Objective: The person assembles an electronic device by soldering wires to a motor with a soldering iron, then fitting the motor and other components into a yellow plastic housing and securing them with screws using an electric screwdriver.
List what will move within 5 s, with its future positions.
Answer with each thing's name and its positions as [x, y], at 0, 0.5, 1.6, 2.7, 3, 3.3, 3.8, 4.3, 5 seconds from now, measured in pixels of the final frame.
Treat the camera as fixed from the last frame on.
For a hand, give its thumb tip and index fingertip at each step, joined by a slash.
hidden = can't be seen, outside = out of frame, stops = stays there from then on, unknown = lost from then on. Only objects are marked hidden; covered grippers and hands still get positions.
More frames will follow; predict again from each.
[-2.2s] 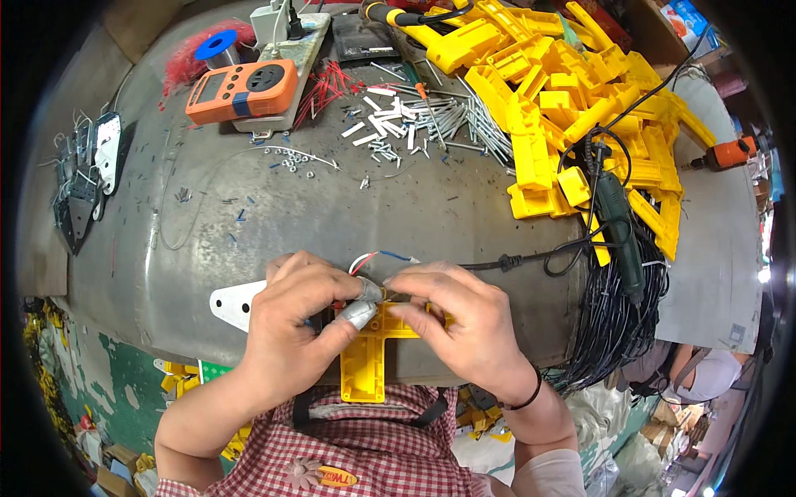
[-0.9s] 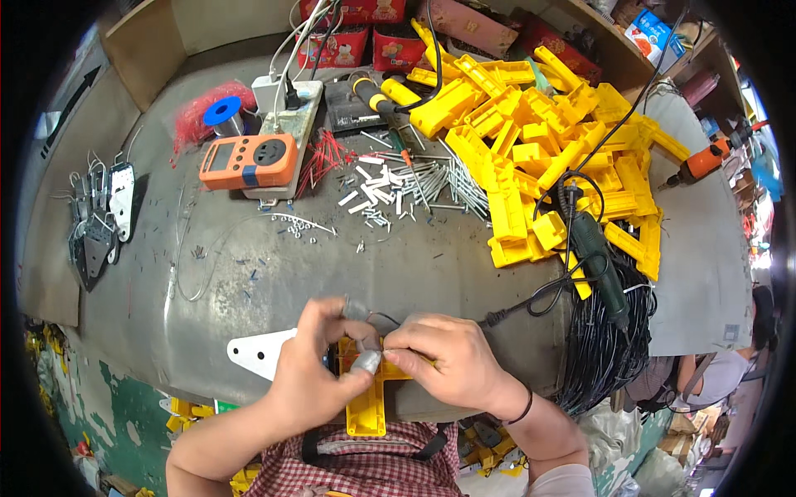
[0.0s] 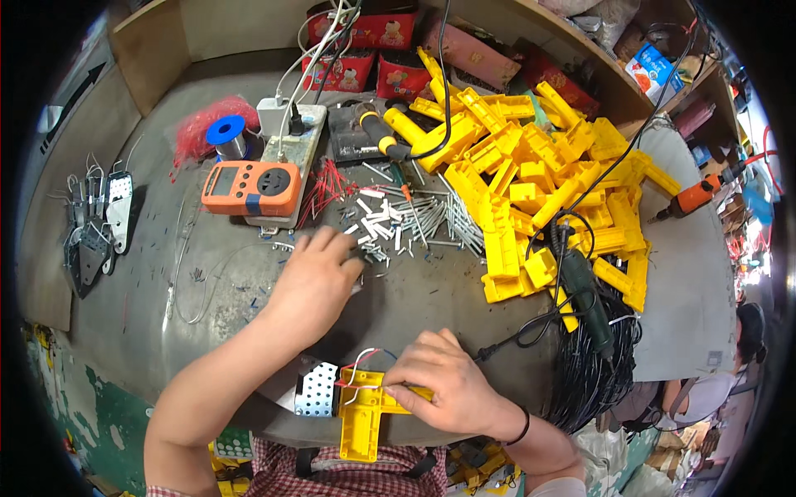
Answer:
black and yellow soldering iron: [377, 130] [393, 146] [478, 266] [479, 300] [469, 304] [465, 305] [460, 301] [493, 278] [469, 268]
thin solder wire: [284, 246] [366, 325] [360, 370] [369, 403] [371, 405] [374, 406] [372, 399] [368, 380] [373, 373]
left hand: [349, 292]/[354, 272] [344, 336]/[343, 316] [351, 366]/[354, 349] [365, 405]/[355, 389] [370, 404]/[355, 391] [370, 405]/[355, 391] [363, 399]/[361, 385] [370, 382]/[346, 372] [372, 372]/[356, 364]
right hand: [391, 391]/[394, 382] [374, 152]/[378, 123] [492, 236]/[480, 238] [499, 263]/[485, 265] [482, 266]/[473, 270] [478, 266]/[462, 271] [471, 265]/[462, 269] [511, 240]/[499, 254] [483, 232]/[473, 246]

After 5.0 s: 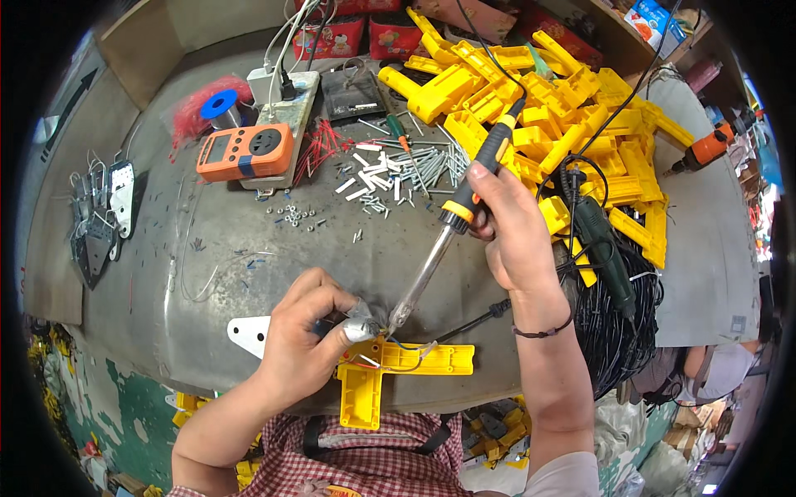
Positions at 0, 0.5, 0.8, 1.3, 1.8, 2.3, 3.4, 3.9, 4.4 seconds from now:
yellow housing with perforated metal plate: [352, 355] [352, 355] [344, 360] [377, 352] [329, 357] [331, 363] [323, 347] stops
black and yellow soldering iron: [465, 203] [521, 145] [414, 75] [359, 83] stops
thin solder wire: [374, 331] [259, 229] [249, 223] stops
black power cord: [499, 308] [499, 308] [499, 308] [483, 310] [489, 308] [481, 307] [476, 314] stops
small green and orange screwdriver: [402, 139] [402, 139] [402, 139] [402, 139] [402, 139] [402, 139] [402, 139] [401, 169] [434, 362]
left hand: [368, 327]/[351, 319] [308, 337]/[307, 295] [323, 393]/[325, 325] [382, 391]/[386, 321] [333, 352]/[338, 320] [341, 346]/[345, 317] [342, 386]/[348, 371] [332, 359]/[334, 339] [336, 399]/[349, 370]
right hand: [478, 164]/[470, 183] [534, 141]/[525, 144] [397, 92]/[410, 73] [435, 350]/[435, 329] [379, 347]/[375, 325] [387, 338]/[386, 319] [390, 181]/[399, 169] [385, 182]/[389, 170] [463, 339]/[421, 389]

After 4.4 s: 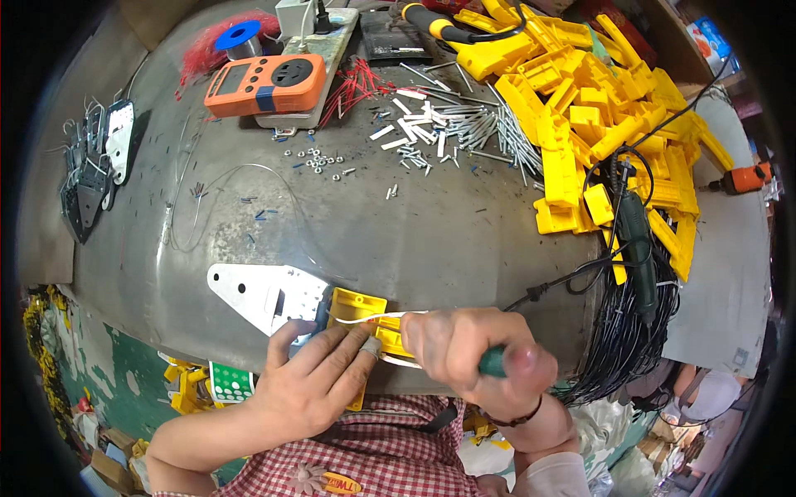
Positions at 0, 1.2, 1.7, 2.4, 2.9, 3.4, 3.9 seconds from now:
yellow housing with perforated metal plate: [342, 318] [334, 294] [336, 289] [334, 304] [339, 295] [346, 293] [312, 299]
black power cord: [535, 292] [553, 290] [478, 317] [488, 315] stops
small green and orange screwdriver: [488, 360] [421, 88] stops
dark green electric screwdriver: [637, 251] [637, 251] [637, 251] [637, 251] [637, 251] [628, 232] [618, 213]
left hand: [349, 378]/[367, 347] [388, 360]/[415, 327] [356, 350]/[392, 310] [351, 347]/[394, 292] [345, 392]/[346, 359] [344, 391]/[352, 347] [320, 395]/[328, 352]
right hand: [542, 345]/[463, 387] [536, 315]/[537, 278] [474, 336]/[478, 314] [401, 324]/[384, 296] [384, 318]/[359, 302] [592, 186]/[594, 149] [609, 233]/[613, 210]

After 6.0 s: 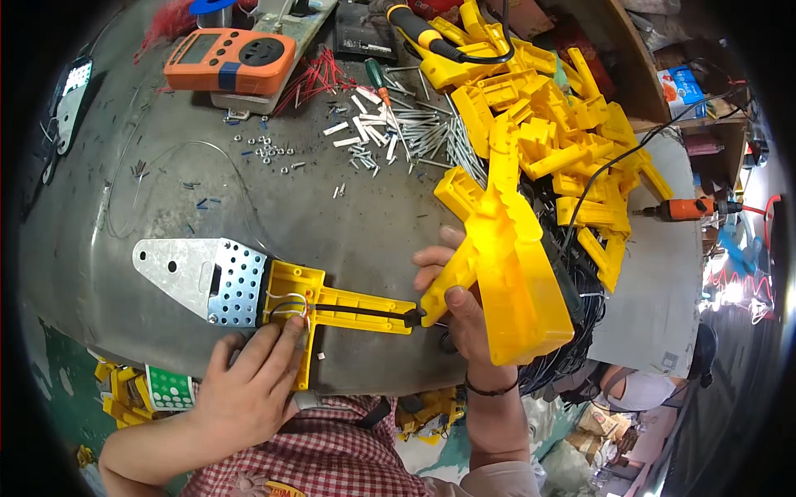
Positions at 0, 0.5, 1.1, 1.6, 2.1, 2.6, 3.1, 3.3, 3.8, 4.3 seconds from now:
yellow housing with perforated metal plate: [281, 294] [282, 295] [282, 294] [289, 310] [289, 310] [289, 310] [287, 315] [292, 310] [308, 306] [285, 298]
yellow plastic housing cover: [504, 267] [303, 315] [317, 312] [325, 316] [325, 316] [325, 316] [316, 319] [319, 317] [340, 321] [324, 317]
yellow plastic housing half: [463, 196] [475, 208] stops
left hand: [288, 401]/[290, 354] [238, 420]/[235, 383] [333, 331]/[347, 251] [301, 179]/[313, 160] [282, 180]/[308, 156] [290, 403]/[298, 375] [290, 427]/[301, 404] [298, 430]/[315, 416] [332, 353]/[331, 271] [314, 176]/[340, 163]
right hand: [468, 287]/[446, 229] [338, 336]/[340, 275] [346, 314]/[359, 281] [366, 203]/[365, 186] [405, 170]/[404, 167] [354, 416]/[354, 399] [337, 293]/[335, 278] [315, 272]/[314, 258] [372, 248]/[372, 241] [386, 191]/[380, 185]

